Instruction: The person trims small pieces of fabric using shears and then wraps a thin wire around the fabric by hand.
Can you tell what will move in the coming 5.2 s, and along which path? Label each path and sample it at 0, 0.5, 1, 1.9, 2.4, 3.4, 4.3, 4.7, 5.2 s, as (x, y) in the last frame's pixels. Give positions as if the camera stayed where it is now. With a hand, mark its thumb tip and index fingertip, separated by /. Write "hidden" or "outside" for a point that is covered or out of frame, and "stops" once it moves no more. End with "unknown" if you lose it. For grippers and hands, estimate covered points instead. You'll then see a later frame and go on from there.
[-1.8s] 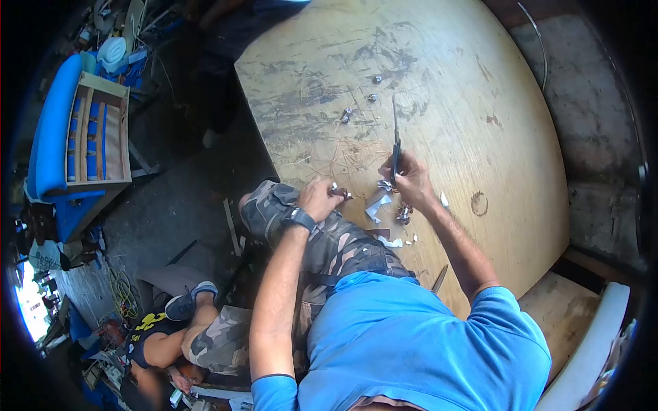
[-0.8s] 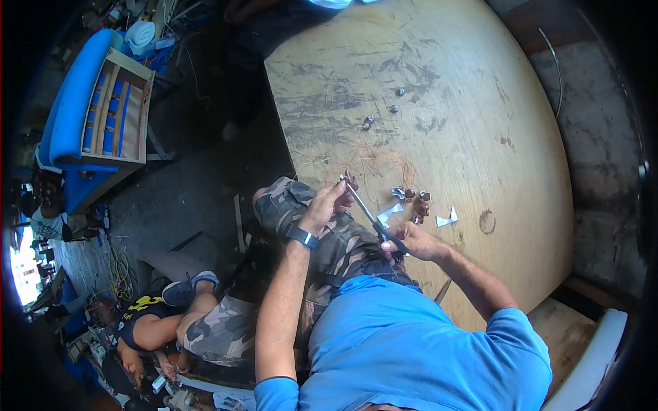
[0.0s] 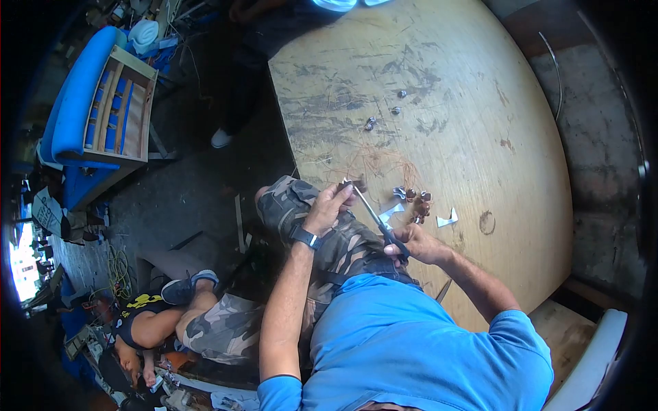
black-handled shears: (381, 226) (291, 197) (186, 224) (367, 159) (355, 165) (178, 323) stops
small brown and white fabric piece with thin wire: (353, 186) (271, 214) (218, 234) (150, 273) (146, 276) (164, 266) (172, 266) stops
left hand: (350, 188)/(354, 191) (273, 222)/(264, 211) (221, 250)/(214, 225) (155, 276)/(144, 260) (148, 280)/(139, 263) (146, 291)/(162, 289) (176, 274)/(182, 267) (167, 270)/(170, 267) (164, 277)/(172, 271)
right hand: (387, 251)/(391, 253) (311, 211)/(304, 190) (228, 238)/(226, 225) (386, 179)/(389, 152) (379, 189)/(377, 179) (166, 248)/(169, 250) (171, 266)/(161, 255) (171, 264)/(162, 242) (171, 253)/(173, 252)

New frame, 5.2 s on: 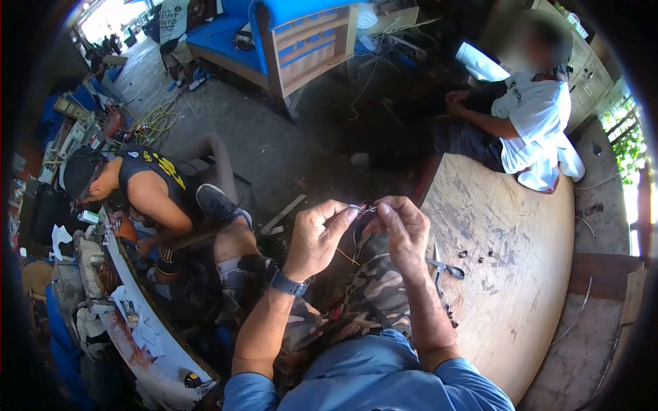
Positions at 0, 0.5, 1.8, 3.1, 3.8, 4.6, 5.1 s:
small brown and white fabric piece with thin wire: (364, 210) (363, 218) (362, 219) (361, 224) (364, 225) (376, 215) (375, 225)
left hand: (355, 211)/(355, 213) (356, 217)/(352, 215) (356, 223)/(354, 218) (335, 199)/(340, 220) (362, 225)/(364, 223) (365, 219)/(365, 217) (375, 222)/(376, 231)
right hand: (382, 206)/(375, 206) (374, 219)/(374, 205) (371, 226)/(370, 212) (367, 224)/(369, 221) (376, 222)/(375, 219) (375, 220)/(382, 220) (381, 223)/(384, 225)

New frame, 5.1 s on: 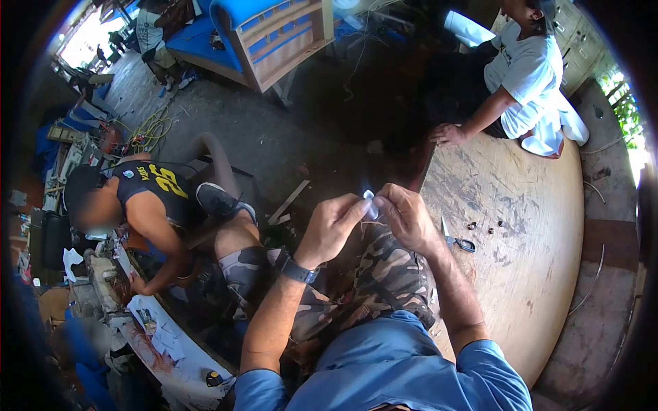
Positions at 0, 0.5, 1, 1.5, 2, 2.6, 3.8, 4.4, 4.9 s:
black-handled shears: (451, 240) (451, 240) (451, 240) (451, 240) (458, 242) (459, 233) (476, 249) (465, 270) (418, 270)
small brown and white fabric piece with thin wire: (370, 203) (373, 198) (353, 185) (337, 170) (333, 169) (341, 172) (342, 174) (344, 175) (361, 183)
left hand: (368, 200)/(372, 210) (370, 203)/(368, 204) (345, 188)/(351, 196) (331, 180)/(347, 179) (330, 179)/(344, 181) (334, 177)/(339, 194) (335, 181)/(343, 190) (336, 180)/(342, 192) (352, 187)/(357, 194)
right hand: (376, 201)/(380, 203) (376, 201)/(380, 208) (434, 247)/(442, 237) (446, 266)/(457, 238) (464, 253)/(468, 240) (463, 233)/(465, 234) (478, 256)/(475, 250) (470, 282)/(468, 266) (424, 280)/(418, 268)

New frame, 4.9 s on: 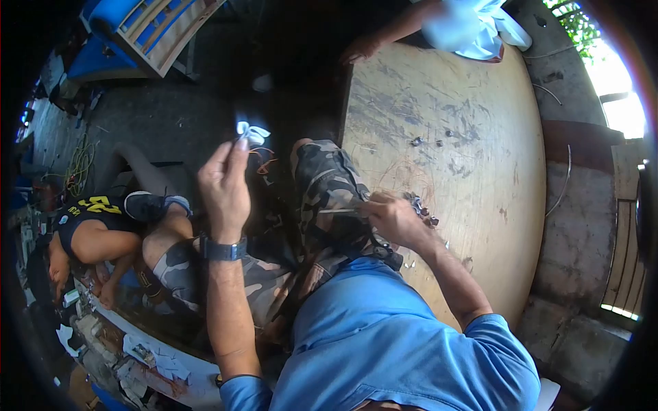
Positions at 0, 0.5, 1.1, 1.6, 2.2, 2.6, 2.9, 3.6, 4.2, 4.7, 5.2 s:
black-handled shears: (360, 211) (355, 216) (378, 234) (278, 157) (264, 141) (278, 144) (287, 145) (302, 152) (312, 162) (317, 99) (281, 134)
small brown and white fabric piece with thin wire: (252, 134) (243, 131) (224, 131) (212, 131) (223, 137) (224, 133) (245, 140) (250, 153) (265, 170) (274, 176) (282, 179)
left hand: (241, 142)/(253, 148) (237, 143)/(250, 140) (220, 142)/(238, 139) (205, 144)/(224, 140) (213, 144)/(227, 143) (220, 146)/(233, 151) (234, 149)/(244, 142) (245, 164)/(251, 162) (262, 189)/(264, 174) (269, 181)/(266, 171) (279, 188)/(272, 169)
right hand: (374, 217)/(363, 206) (377, 247)/(379, 221) (389, 246)/(385, 237) (286, 216)/(301, 162) (265, 206)/(285, 141) (288, 195)/(304, 151) (304, 193)/(312, 149) (322, 193)/(325, 150) (346, 199)/(335, 150) (307, 159)/(310, 140) (285, 178)/(287, 161)

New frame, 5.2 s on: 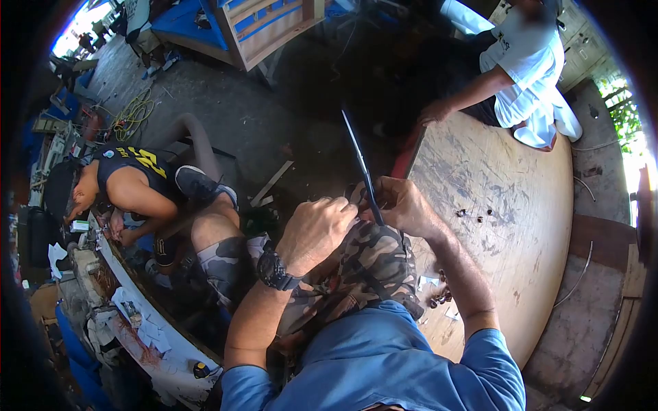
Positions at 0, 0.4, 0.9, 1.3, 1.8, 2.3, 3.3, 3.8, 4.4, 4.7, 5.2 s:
black-handled shears: (366, 175) (394, 152) (389, 166) (392, 155) (396, 161) (389, 181) (392, 205) (395, 208) (399, 200) (400, 203) (428, 169)
small brown and white fabric piece with thin wire: (359, 214) (357, 185) (351, 186) (350, 193) (359, 196) (338, 170) (356, 195) (358, 202) (363, 201) (360, 200) (360, 189)
left hand: (353, 220)/(354, 202) (353, 192)/(349, 186) (345, 192)/(344, 193) (332, 188)/(339, 192) (353, 203)/(353, 205) (329, 177)/(334, 180) (349, 208)/(357, 199) (355, 214)/(361, 204) (353, 210)/(358, 198) (350, 213)/(356, 201) (355, 193)/(362, 194)
right hand: (363, 214)/(368, 200) (366, 188)/(371, 172) (359, 193)/(368, 182) (365, 191)/(375, 185) (370, 194)/(379, 184) (379, 230)/(399, 190) (403, 252)/(414, 204) (413, 245)/(422, 209) (413, 241)/(425, 204) (424, 233)/(428, 200) (402, 213)/(413, 196)

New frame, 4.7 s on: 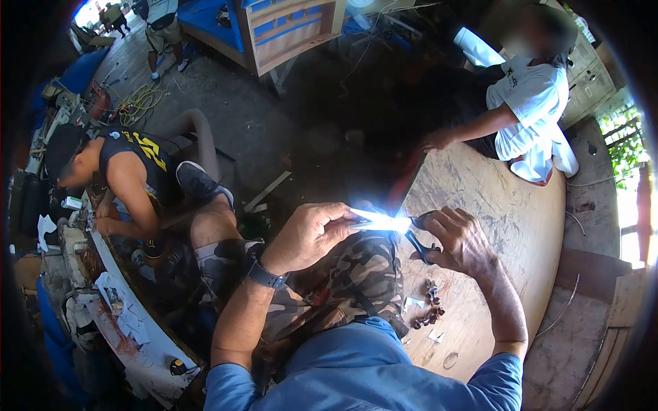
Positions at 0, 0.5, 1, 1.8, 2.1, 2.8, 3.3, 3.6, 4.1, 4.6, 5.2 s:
black-handled shears: (399, 224) (429, 195) (410, 186) (404, 173) (388, 197) (390, 221) (413, 202) (416, 188) (407, 181) (398, 179) (372, 213)
small brown and white fabric piece with thin wire: (363, 218) (365, 207) (362, 213) (363, 206) (354, 198) (359, 210) (359, 201) (363, 212) (364, 215) (359, 202) (350, 200)
left hand: (353, 228)/(359, 218) (360, 210)/(365, 212) (359, 220)/(357, 227) (361, 214)/(358, 212) (350, 204)/(350, 203) (356, 220)/(357, 215) (356, 208)/(358, 208) (361, 216)/(356, 223) (354, 215)/(351, 227) (356, 205)/(357, 207) (349, 204)/(350, 201)
right hand: (419, 254)/(425, 224) (400, 233)/(412, 219) (373, 216)/(382, 206) (372, 206)/(378, 195) (376, 241)/(397, 212) (398, 259)/(413, 223) (400, 246)/(417, 225) (374, 217)/(383, 206) (373, 214)/(382, 202) (368, 223)/(384, 207) (365, 258)/(393, 222)

